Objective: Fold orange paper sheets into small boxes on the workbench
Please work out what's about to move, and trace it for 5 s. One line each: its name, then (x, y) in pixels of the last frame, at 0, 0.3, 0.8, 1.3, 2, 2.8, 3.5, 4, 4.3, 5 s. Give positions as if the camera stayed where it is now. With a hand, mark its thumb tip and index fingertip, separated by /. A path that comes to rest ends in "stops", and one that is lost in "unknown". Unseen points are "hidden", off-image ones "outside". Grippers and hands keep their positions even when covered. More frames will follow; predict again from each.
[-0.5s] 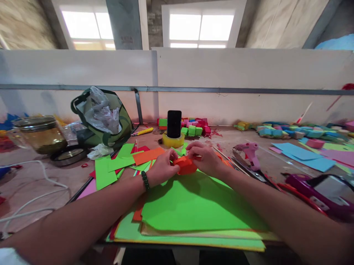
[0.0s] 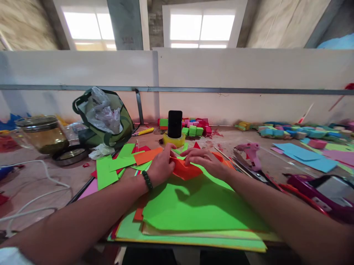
orange paper being folded into a box: (185, 169) (184, 165) (186, 167) (181, 167) (183, 164) (184, 163) (187, 155) (187, 159) (187, 161) (188, 168)
left hand: (171, 162)/(176, 151) (174, 163)/(176, 156) (175, 165)/(178, 164) (175, 164)/(176, 163) (176, 165)/(176, 160) (188, 166)/(189, 154) (178, 162)/(178, 152) (177, 162)/(178, 160) (177, 163)/(180, 163) (178, 166)/(179, 164)
right hand: (188, 161)/(188, 165) (183, 161)/(188, 162) (184, 159)/(188, 166) (186, 162)/(184, 164) (184, 166)/(179, 158) (185, 157)/(183, 159) (196, 153)/(190, 146) (198, 153)/(191, 156) (196, 155)/(188, 159) (194, 160)/(185, 148)

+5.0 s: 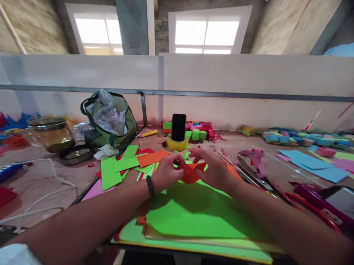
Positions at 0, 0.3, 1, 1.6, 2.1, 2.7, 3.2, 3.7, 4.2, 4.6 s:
orange paper being folded into a box: (191, 172) (187, 165) (191, 166) (195, 166) (194, 162) (191, 167) (192, 169) (189, 163) (191, 165) (191, 163)
left hand: (181, 170)/(182, 168) (180, 164)/(179, 162) (192, 170)/(194, 164) (195, 174)/(195, 167) (193, 170)/(194, 160) (187, 169)/(191, 164) (192, 167)/(184, 167) (186, 161)/(183, 162) (190, 169)/(189, 160) (195, 170)/(195, 164)
right hand: (198, 164)/(189, 152) (193, 162)/(194, 159) (192, 159)/(193, 165) (193, 163)/(197, 170) (193, 159)/(196, 165) (195, 154)/(200, 166) (194, 156)/(196, 165) (196, 157)/(196, 160) (191, 161)/(191, 167) (195, 161)/(194, 164)

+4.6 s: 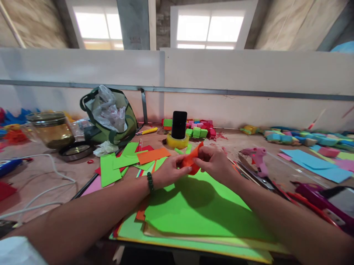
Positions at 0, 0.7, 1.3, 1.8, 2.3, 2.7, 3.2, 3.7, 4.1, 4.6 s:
orange paper being folded into a box: (192, 160) (193, 156) (195, 157) (194, 160) (191, 162) (191, 165) (194, 173) (194, 174) (191, 166) (191, 171)
left hand: (196, 169)/(196, 162) (195, 163)/(192, 153) (198, 167)/(199, 156) (197, 168)/(196, 159) (191, 165)/(191, 163) (184, 169)/(186, 169) (185, 171)/(188, 172) (185, 172)/(188, 175) (181, 168)/(183, 168) (183, 172)/(190, 172)
right hand: (195, 159)/(195, 162) (196, 166)/(193, 167) (195, 159)/(195, 162) (194, 158)/(194, 164) (193, 161)/(196, 168) (191, 164)/(191, 169) (193, 169)/(187, 156) (190, 166)/(188, 161) (193, 163)/(190, 159) unknown

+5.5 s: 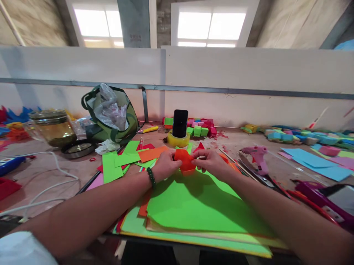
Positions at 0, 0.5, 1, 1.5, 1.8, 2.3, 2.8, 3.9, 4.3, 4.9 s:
orange paper being folded into a box: (185, 161) (187, 166) (183, 161) (184, 161) (184, 162) (186, 166) (185, 162) (188, 165) (193, 160) (192, 161)
left hand: (180, 164)/(186, 162) (187, 167)/(188, 171) (183, 160)/(186, 163) (187, 162)/(187, 163) (187, 165)/(185, 167) (190, 169)/(190, 172) (188, 161)/(189, 166) (185, 166)/(186, 170) (186, 153)/(188, 161) (187, 158)/(187, 162)
right hand: (191, 163)/(191, 162) (186, 164)/(190, 165) (190, 164)/(187, 161) (192, 163)/(188, 164) (190, 165)/(188, 165) (194, 166)/(188, 166) (202, 144)/(200, 144) (193, 164)/(189, 164) (192, 161)/(189, 160) (191, 160)/(189, 160)

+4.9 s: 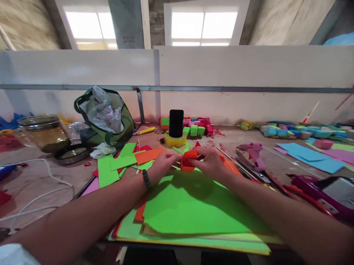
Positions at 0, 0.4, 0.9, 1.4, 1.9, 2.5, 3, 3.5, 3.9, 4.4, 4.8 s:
orange paper being folded into a box: (189, 161) (178, 165) (178, 163) (178, 165) (179, 169) (179, 159) (179, 161) (178, 162) (179, 162) (178, 160) (178, 160)
left hand: (184, 158)/(184, 162) (176, 166)/(177, 169) (176, 164)/(178, 167) (177, 165)/(178, 167) (175, 165)/(176, 168) (174, 145)/(181, 152) (181, 172)/(186, 147) (178, 170)/(184, 155) (177, 168)/(185, 151) (178, 169)/(184, 148) (177, 168)/(181, 146)
right hand: (187, 160)/(186, 160) (179, 165)/(177, 165) (180, 155)/(180, 158) (183, 156)/(183, 161) (176, 165)/(179, 163) (178, 155)/(180, 156) (183, 159)/(181, 160) (182, 159)/(180, 160) stops

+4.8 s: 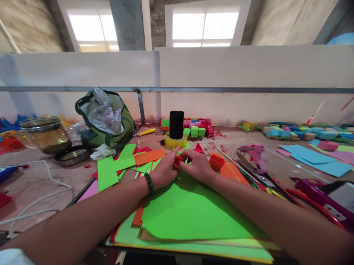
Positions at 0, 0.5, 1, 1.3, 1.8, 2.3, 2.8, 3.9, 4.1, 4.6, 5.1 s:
left hand: (177, 170)/(181, 148) (178, 171)/(186, 154) (179, 173)/(186, 150) (179, 172)/(182, 147) (179, 173)/(182, 146) (184, 171)/(185, 150) (180, 170)/(183, 152) (177, 171)/(185, 152) (177, 171)/(185, 152) (175, 170)/(181, 152) (175, 168)/(178, 150)

